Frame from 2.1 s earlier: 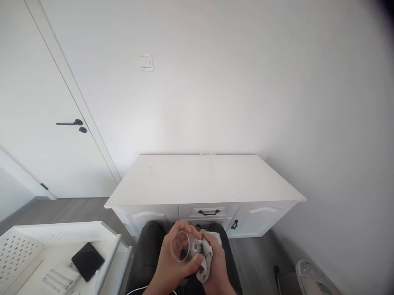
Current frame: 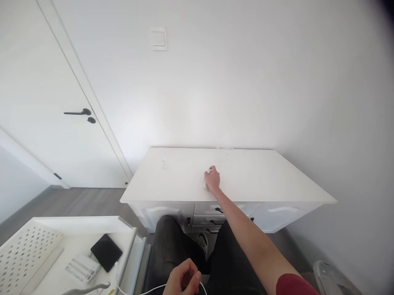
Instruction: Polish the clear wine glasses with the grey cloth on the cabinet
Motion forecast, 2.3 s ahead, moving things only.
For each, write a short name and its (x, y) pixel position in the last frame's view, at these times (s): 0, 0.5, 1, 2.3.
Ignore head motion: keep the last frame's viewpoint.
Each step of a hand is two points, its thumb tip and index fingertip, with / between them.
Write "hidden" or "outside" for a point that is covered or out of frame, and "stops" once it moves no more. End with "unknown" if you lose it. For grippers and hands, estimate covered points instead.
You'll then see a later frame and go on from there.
grey cloth: (208, 179) (165, 168) (179, 223) (208, 238)
clear wine glass: (164, 163) (159, 158) (173, 205) (166, 242)
right hand: (206, 171)/(208, 169) (158, 160)/(159, 154) (178, 210)/(178, 216) (207, 238)/(209, 229)

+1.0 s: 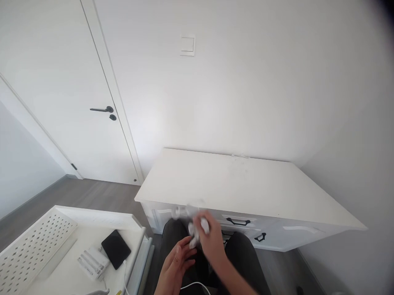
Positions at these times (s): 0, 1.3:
grey cloth: (197, 230) (232, 252)
clear wine glass: (193, 211) (189, 244)
left hand: (179, 246)/(189, 241) (197, 250)/(181, 233)
right hand: (196, 217)/(195, 223) (232, 253)/(231, 242)

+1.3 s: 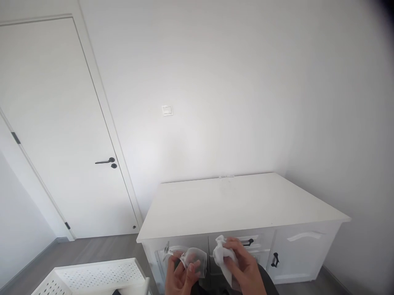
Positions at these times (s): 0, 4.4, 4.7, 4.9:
grey cloth: (223, 257) outside (251, 265) outside
clear wine glass: (188, 260) hidden hidden (215, 276)
right hand: (222, 256)/(223, 250) outside (266, 264)/(248, 256) (241, 292)/(227, 284)

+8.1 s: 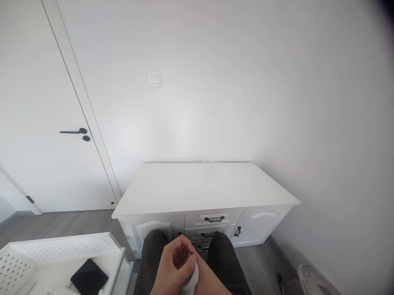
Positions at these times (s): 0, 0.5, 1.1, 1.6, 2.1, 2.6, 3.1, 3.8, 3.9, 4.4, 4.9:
grey cloth: hidden (199, 243) (195, 242) (193, 263) (197, 267) (206, 251) (215, 218) (221, 195) (221, 195) (229, 198) (230, 196)
clear wine glass: (182, 257) (185, 240) (180, 228) (178, 240) (177, 245) (192, 248) (210, 200) (219, 177) stops
left hand: (199, 258)/(195, 259) (198, 234)/(196, 233) (186, 218)/(184, 219) (187, 231)/(184, 232) (189, 238)/(188, 237) (198, 242)/(202, 239) (167, 237)/(170, 240) (172, 233)/(173, 236) (171, 231)/(173, 234) (157, 198)/(157, 194) (159, 194)/(158, 189)

